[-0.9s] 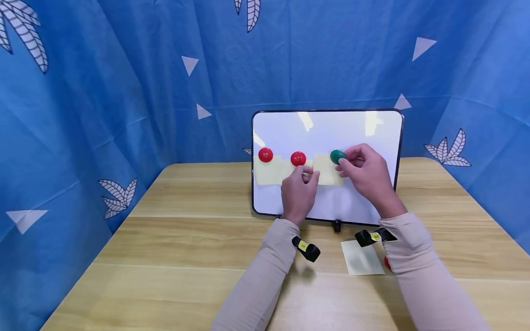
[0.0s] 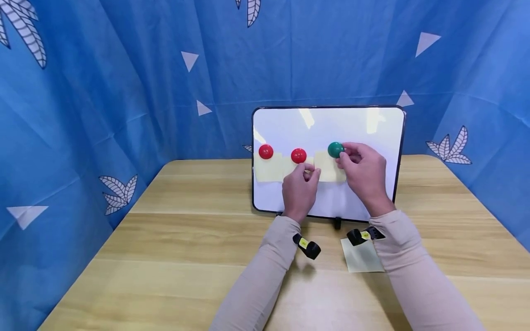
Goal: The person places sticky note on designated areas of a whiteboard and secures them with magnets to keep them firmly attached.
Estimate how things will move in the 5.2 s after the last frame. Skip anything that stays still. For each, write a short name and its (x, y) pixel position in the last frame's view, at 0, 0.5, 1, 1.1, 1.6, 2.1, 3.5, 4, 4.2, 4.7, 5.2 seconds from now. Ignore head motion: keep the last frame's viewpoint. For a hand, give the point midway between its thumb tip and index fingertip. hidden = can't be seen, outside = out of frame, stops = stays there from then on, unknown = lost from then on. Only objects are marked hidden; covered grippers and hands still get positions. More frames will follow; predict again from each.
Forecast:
left hand: (315, 169) (315, 168) (315, 167) (315, 168) (313, 169) (313, 171) (347, 214) (354, 232) (356, 234) (356, 239) (353, 242)
right hand: (338, 148) (337, 148) (339, 149) (339, 149) (343, 155) (346, 164) (354, 190) (366, 205) (369, 210) (372, 226) (384, 249)

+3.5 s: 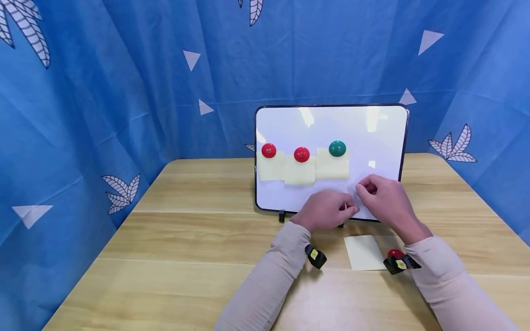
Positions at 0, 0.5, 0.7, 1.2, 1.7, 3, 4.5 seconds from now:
red round magnet: (396, 257) (396, 257) (396, 257) (396, 257) (398, 257) (394, 253) (391, 244)
left hand: (350, 213) (358, 230) (359, 233) (359, 237) (357, 240) (355, 245) (355, 238)
right hand: (357, 189) (369, 203) (372, 209) (376, 225) (388, 248) (389, 255) (385, 246)

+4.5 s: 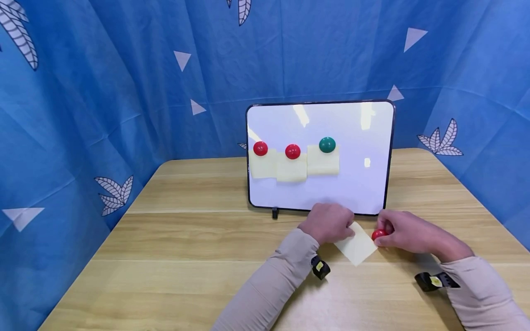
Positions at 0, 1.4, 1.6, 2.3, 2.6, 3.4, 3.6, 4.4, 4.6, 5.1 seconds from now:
red round magnet: (380, 237) (384, 215) (385, 213) (386, 207) (387, 207) (388, 203) (388, 203) (385, 204) (383, 206) (384, 201)
pale yellow sticky note: (355, 243) (358, 229) (358, 226) (359, 214) (358, 207) (359, 196) (359, 192) (357, 184) (356, 184) (358, 179)
left hand: (346, 233) (352, 219) (352, 216) (351, 206) (350, 199) (348, 193) (346, 193) (341, 187) (340, 184) (341, 175)
right hand: (375, 239) (381, 212) (380, 210) (385, 204) (385, 203) (388, 199) (388, 199) (384, 200) (381, 201) (383, 197)

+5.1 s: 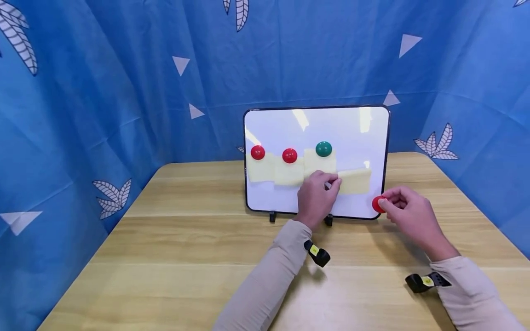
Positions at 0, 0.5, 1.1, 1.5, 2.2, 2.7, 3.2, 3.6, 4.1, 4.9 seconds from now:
red round magnet: (380, 204) (378, 186) (373, 168) (363, 162) (358, 157) (358, 155) stops
pale yellow sticky note: (354, 182) (352, 176) (351, 171) stops
left hand: (338, 179) (337, 172) (335, 164) (336, 164) (338, 161) (340, 161) (338, 160) (337, 160) (336, 161) (338, 168)
right hand: (378, 200) (378, 182) (371, 164) (362, 160) (359, 157) (358, 155) (358, 155) (359, 154) (361, 149) (364, 151)

